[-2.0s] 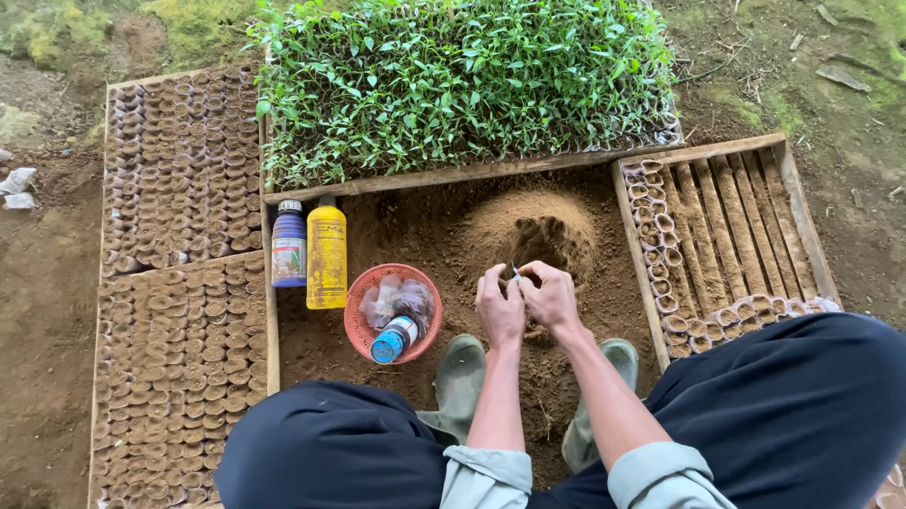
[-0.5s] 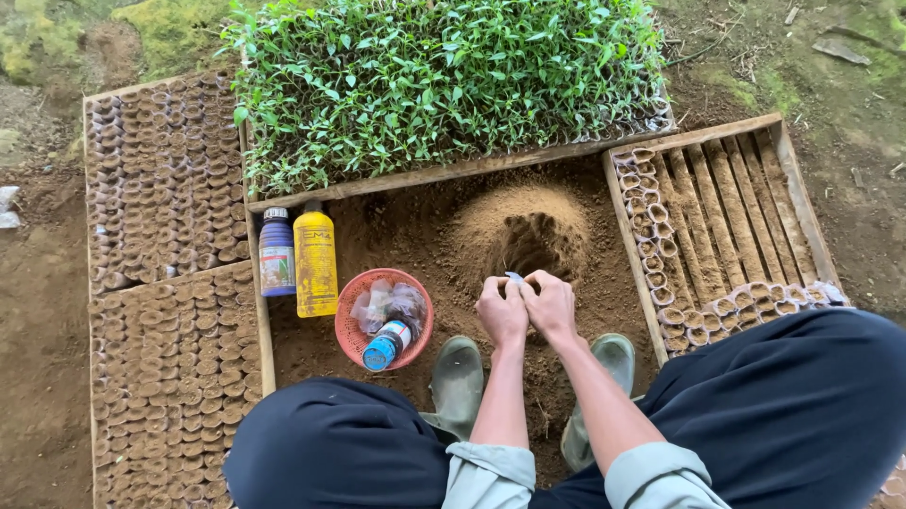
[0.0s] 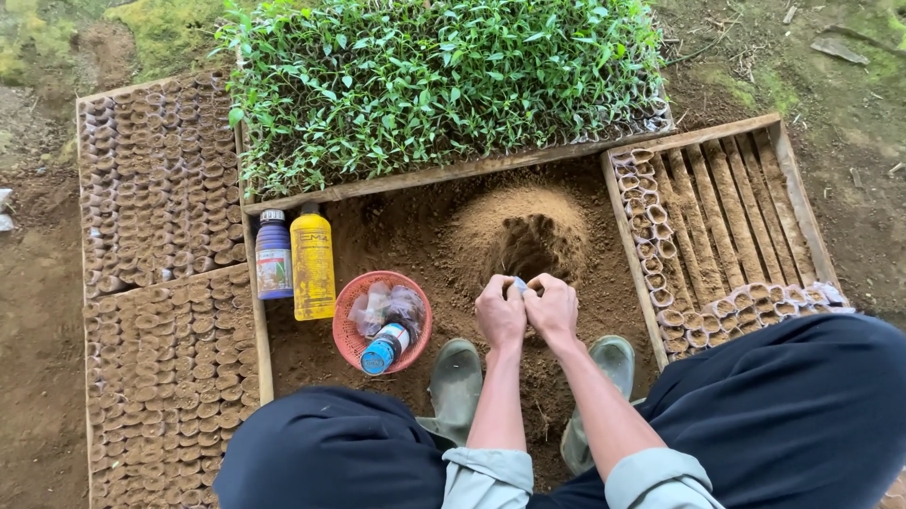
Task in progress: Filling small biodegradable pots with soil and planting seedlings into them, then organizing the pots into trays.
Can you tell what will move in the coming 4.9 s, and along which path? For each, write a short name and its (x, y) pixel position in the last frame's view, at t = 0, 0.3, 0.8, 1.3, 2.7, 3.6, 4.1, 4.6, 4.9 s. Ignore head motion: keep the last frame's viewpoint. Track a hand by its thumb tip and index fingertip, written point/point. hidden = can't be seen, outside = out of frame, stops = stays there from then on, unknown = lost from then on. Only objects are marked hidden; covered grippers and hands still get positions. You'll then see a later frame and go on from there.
right hand: (529, 294)/(525, 293) (529, 292)/(523, 287) (527, 287)/(525, 285) (523, 282)/(527, 278) (527, 276)/(523, 265) (529, 277)/(521, 271) (535, 285)/(536, 277) (530, 278)/(524, 274) (526, 280)/(520, 277)

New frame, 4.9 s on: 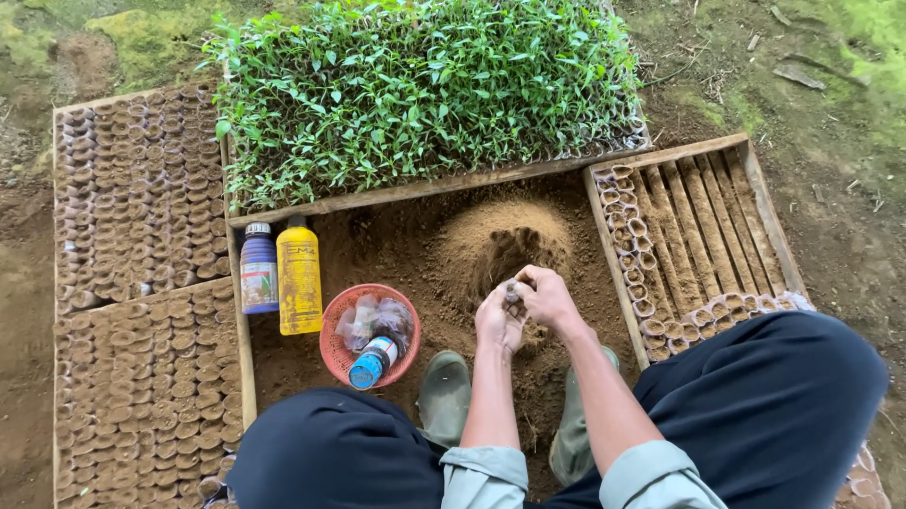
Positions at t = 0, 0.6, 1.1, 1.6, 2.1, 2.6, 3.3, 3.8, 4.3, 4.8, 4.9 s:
left hand: (505, 282)/(507, 283) (496, 284)/(492, 279) (490, 285)/(490, 282) (488, 281)/(502, 279) (479, 284)/(492, 281) (477, 287)/(489, 282) (478, 279)/(487, 276) stops
right hand: (516, 289)/(510, 286) (510, 300)/(503, 291) (505, 303)/(509, 297) (505, 303)/(504, 299) (519, 328)/(534, 299) (527, 325)/(529, 321) (509, 277)/(508, 272) (511, 279)/(509, 273) (511, 277)/(513, 286) (509, 290)/(516, 290) (513, 291)/(518, 290)

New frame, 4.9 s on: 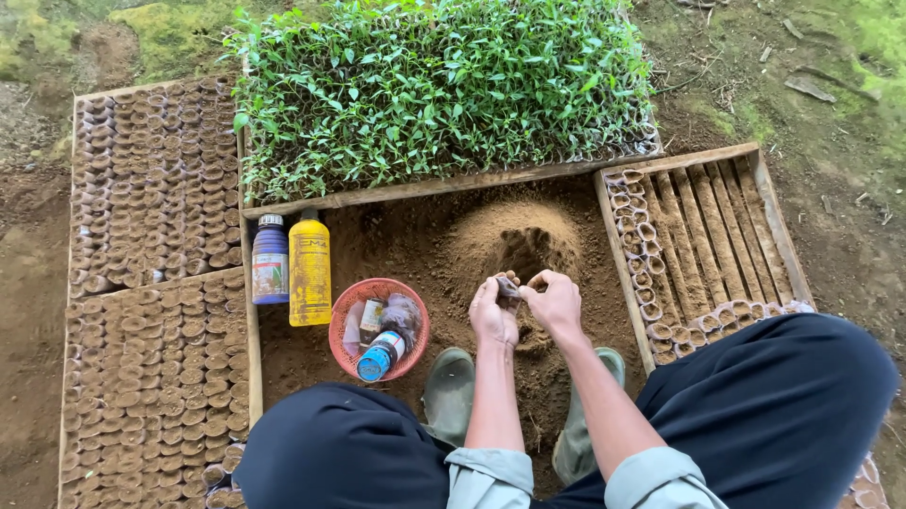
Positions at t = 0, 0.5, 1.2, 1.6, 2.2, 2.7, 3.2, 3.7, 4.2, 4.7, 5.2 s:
left hand: (487, 276)/(498, 274) (489, 277)/(500, 272) (505, 280)/(502, 274) (506, 282)/(503, 274) (505, 283)/(504, 274) (505, 283)/(504, 274) (504, 282)/(503, 273) (503, 282)/(504, 274) (500, 282)/(506, 281) stops
right hand: (521, 292)/(526, 291) (515, 291)/(516, 291) (521, 279)/(525, 278) (534, 270)/(533, 268) (533, 273)/(527, 267) (537, 275)/(529, 269) (533, 278)/(528, 270) (521, 284)/(528, 288) (521, 289)/(520, 295) (520, 284)/(525, 288) (507, 280)/(521, 278)

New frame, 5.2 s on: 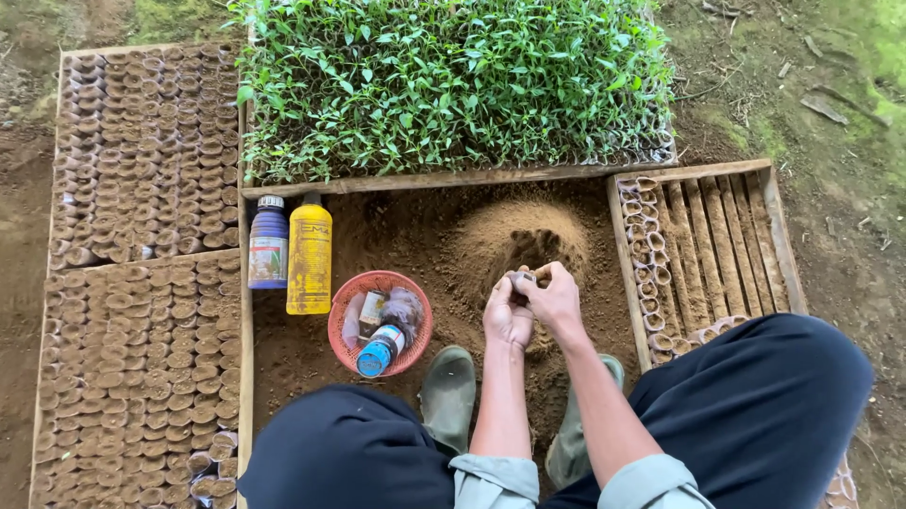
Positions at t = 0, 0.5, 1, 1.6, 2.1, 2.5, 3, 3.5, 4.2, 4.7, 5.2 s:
left hand: (503, 275)/(508, 271) (496, 278)/(504, 273) (484, 278)/(495, 273) stops
right hand: (517, 280)/(531, 279) (533, 290)/(544, 278) (516, 316)/(515, 288) (538, 276)/(537, 276) (521, 267)/(517, 269) (523, 273)/(519, 272) (526, 270)/(521, 268) (527, 284)/(517, 277) (532, 280)/(520, 267) (527, 283)/(514, 272) (528, 284)/(513, 273)

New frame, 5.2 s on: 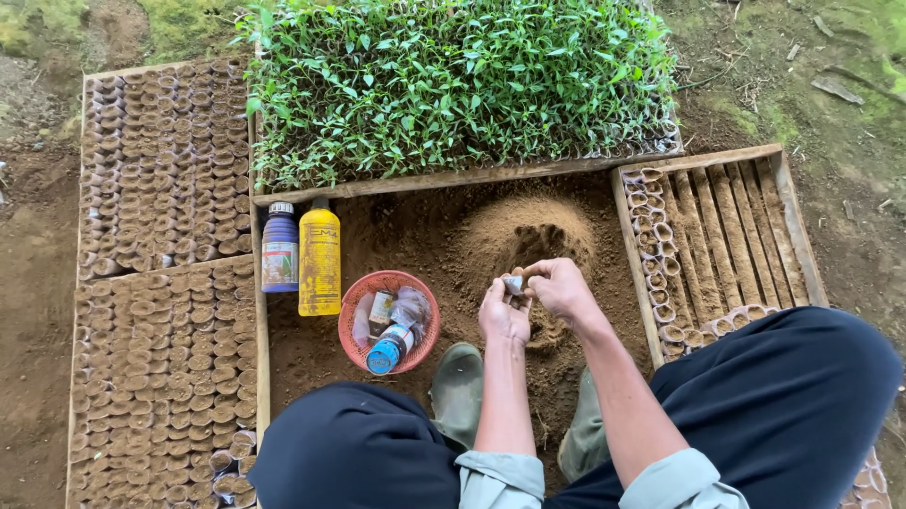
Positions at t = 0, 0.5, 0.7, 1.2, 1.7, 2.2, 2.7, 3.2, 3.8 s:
small translucent plastic seedling pot: (512, 284) (513, 287) (511, 286) (513, 281) (514, 283) (498, 288) (481, 287) (485, 286) (495, 291)
left hand: (493, 274)/(502, 274) (490, 278)/(502, 275) (494, 274)/(506, 271) (498, 279)/(508, 278) (497, 276)/(509, 274) (480, 283)/(492, 279) (461, 283)/(473, 280) (465, 280)/(476, 275) (477, 283)/(484, 285)
right hand: (535, 285)/(520, 274) (532, 289)/(521, 283) (524, 290)/(521, 286) (524, 285)/(522, 278) (529, 279)/(532, 261) (531, 272)/(537, 266) (501, 299)/(502, 281) (512, 300)/(513, 291) (509, 275)/(507, 271)

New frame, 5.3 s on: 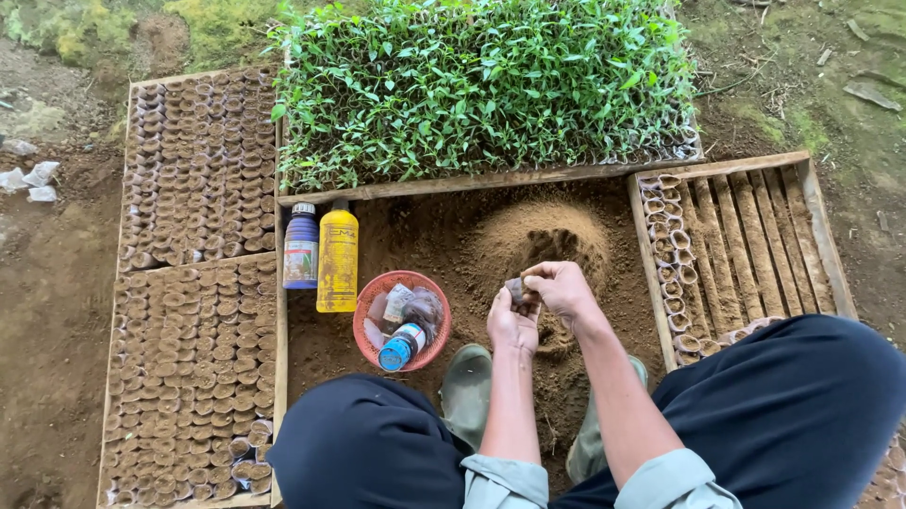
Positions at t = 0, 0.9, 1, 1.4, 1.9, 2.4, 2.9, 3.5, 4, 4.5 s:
small translucent plastic seedling pot: (517, 290) (518, 290) (518, 291) (520, 294) (519, 289) (523, 291) (532, 299) (527, 299) (505, 294) (494, 284)
left hand: (499, 284)/(508, 287) (502, 283)/(509, 286) (501, 284)/(508, 286) (503, 286)/(512, 290) (502, 282)/(516, 284) (506, 287)/(520, 287) (521, 289)/(527, 282) (511, 288)/(520, 283) (487, 290)/(501, 284) (477, 279)/(489, 276)
right hand: (529, 280)/(524, 272) (532, 285)/(524, 279) (531, 287)/(521, 278) (537, 279)/(520, 274) (522, 289)/(528, 278) (526, 283)/(523, 276) (534, 284)/(530, 280) (521, 297)/(527, 284) (538, 276)/(546, 273) (518, 317)/(514, 291)

